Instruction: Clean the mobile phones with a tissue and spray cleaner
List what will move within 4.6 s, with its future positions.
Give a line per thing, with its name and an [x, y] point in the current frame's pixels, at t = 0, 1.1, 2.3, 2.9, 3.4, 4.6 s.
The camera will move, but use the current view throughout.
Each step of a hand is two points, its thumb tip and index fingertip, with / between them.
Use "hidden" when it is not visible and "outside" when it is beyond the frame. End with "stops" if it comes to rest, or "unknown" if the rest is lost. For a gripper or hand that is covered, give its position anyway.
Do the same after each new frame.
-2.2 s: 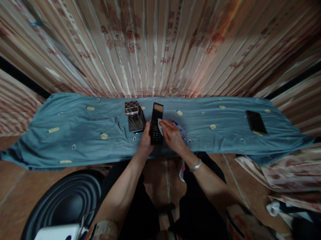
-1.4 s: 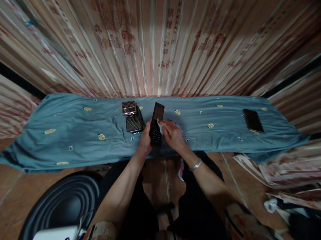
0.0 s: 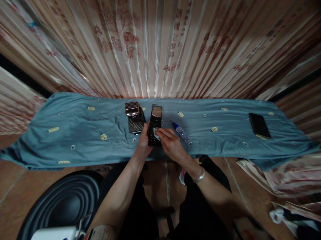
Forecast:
white tissue: [156, 133] [155, 136] [153, 135] [160, 134] [165, 131] [164, 136]
left hand: [147, 121]/[155, 122] [151, 119]/[159, 121] [145, 119]/[157, 124] [142, 117]/[152, 119] [149, 119]/[157, 121] [149, 120]/[154, 122]
right hand: [161, 137]/[152, 132] [158, 139]/[149, 132] [155, 140]/[150, 134] [162, 136]/[157, 129] [166, 131]/[160, 127] [165, 135]/[159, 133]

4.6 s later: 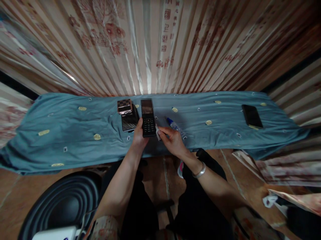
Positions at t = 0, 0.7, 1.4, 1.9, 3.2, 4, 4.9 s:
black flip phone: [148, 118] [151, 119] [159, 125] [165, 129] [159, 131] [153, 125] [146, 123]
white tissue: [158, 133] [159, 130] [166, 122] [176, 113] [153, 125] hidden [149, 137]
left hand: [142, 117]/[147, 119] [147, 119]/[151, 120] [153, 124]/[158, 121] [160, 128]/[163, 126] [149, 121]/[162, 122] [138, 119]/[153, 124] [132, 116]/[149, 121]
right hand: [158, 132]/[153, 130] [160, 130]/[155, 127] [167, 121]/[162, 119] [177, 112]/[173, 110] [159, 130]/[151, 126] [151, 141]/[144, 142] [154, 140]/[147, 137]

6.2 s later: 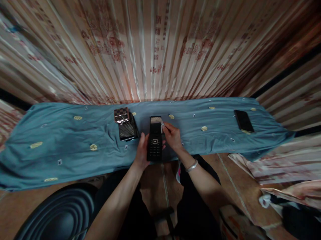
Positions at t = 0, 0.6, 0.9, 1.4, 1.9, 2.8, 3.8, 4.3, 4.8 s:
black flip phone: [155, 137] [158, 139] [158, 141] [156, 139] [153, 135] [146, 128] [147, 128] [153, 130] [147, 127]
white tissue: [162, 127] [165, 121] [159, 118] [154, 126] hidden hidden [157, 139] [160, 130] [155, 139]
left hand: [145, 131]/[157, 131] [153, 134]/[157, 136] [154, 135]/[158, 136] [151, 131]/[158, 133] unknown
right hand: [163, 126]/[158, 124] [165, 120]/[161, 118] [162, 122]/[157, 117] [157, 131]/[151, 126] [152, 140]/[144, 136] [149, 149]/[143, 143] [157, 140]/[152, 134] [160, 134]/[156, 129] [157, 142]/[151, 135]

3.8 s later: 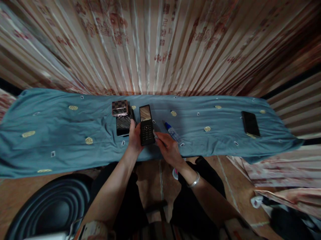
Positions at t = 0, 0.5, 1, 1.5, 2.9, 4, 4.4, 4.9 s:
black flip phone: [146, 125] [152, 127] [146, 123] [146, 123] [145, 123] [151, 125] [155, 125] [157, 135]
white tissue: [155, 137] [160, 128] [154, 137] [155, 141] [158, 147] [147, 141] [149, 134] [153, 127]
left hand: [132, 119]/[150, 120] [140, 120]/[155, 123] [131, 117]/[148, 117] [133, 116]/[149, 117] [132, 115]/[148, 116] [137, 121]/[154, 119] [143, 124]/[157, 122] [148, 127]/[161, 125]
right hand: [156, 139]/[151, 132] [160, 132]/[155, 126] [155, 141]/[150, 133] [156, 143]/[151, 135] [159, 146]/[153, 143] [150, 147]/[143, 140] [151, 141]/[144, 134] [153, 130]/[150, 124]

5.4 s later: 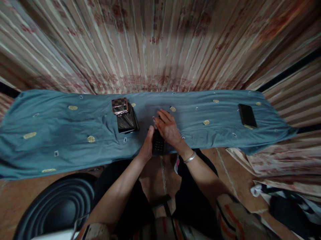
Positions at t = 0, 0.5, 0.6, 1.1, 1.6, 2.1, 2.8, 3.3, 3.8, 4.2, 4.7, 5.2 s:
black flip phone: [159, 137] [162, 134] [161, 134] [161, 131] [156, 127] [153, 125] [148, 123] [145, 121] [143, 120] [152, 123] [159, 126] [155, 123]
white tissue: [154, 121] [167, 113] [168, 113] [171, 115] [163, 122] [159, 126] [156, 134] [155, 141] [159, 151] [163, 128] [157, 127] [154, 130]
left hand: [153, 124]/[162, 123] [156, 127]/[164, 129] [155, 126]/[164, 128] [152, 124]/[162, 126] [147, 120]/[159, 123] [142, 119]/[154, 119] [139, 117]/[150, 116] [134, 115]/[147, 115] [131, 113]/[143, 115] [143, 116]/[154, 119] [150, 118]/[162, 119] [145, 117]/[158, 121]
right hand: [155, 123]/[152, 120] [167, 111]/[164, 109] [168, 110]/[165, 110] [172, 107]/[172, 116] [163, 115]/[163, 124] [158, 120]/[161, 130] [154, 126]/[159, 136] [153, 132]/[157, 143] [153, 143]/[162, 152] [165, 128]/[160, 130] [159, 130]/[153, 125] [155, 137]/[146, 135]

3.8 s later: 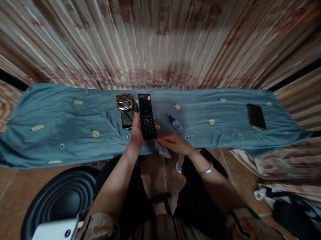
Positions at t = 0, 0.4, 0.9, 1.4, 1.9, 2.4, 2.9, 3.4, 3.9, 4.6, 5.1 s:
black flip phone: [147, 116] [156, 120] [163, 123] [159, 120] [155, 118] [153, 118] [150, 117] [158, 122] [160, 124] [162, 128] [159, 127]
white tissue: [162, 149] [167, 125] [161, 124] [158, 127] [156, 129] [153, 132] [163, 129] [170, 121] [157, 120] [165, 110] [161, 113]
left hand: [135, 109]/[148, 111] [147, 112]/[158, 116] [155, 115]/[166, 116] [149, 114]/[162, 118] [144, 114]/[158, 116] [137, 112]/[156, 111] [133, 109]/[153, 111] [143, 114]/[161, 115] [149, 115]/[164, 115] [154, 119]/[167, 120] [153, 117]/[164, 117]
right hand: [157, 140]/[165, 149] [169, 125]/[164, 127] [163, 127]/[157, 122] [158, 134]/[149, 131] [153, 140]/[148, 136] [155, 140]/[150, 133] [167, 132]/[161, 128] [172, 120]/[169, 117] [162, 127]/[154, 119] [168, 119]/[162, 109] [163, 125]/[155, 114]

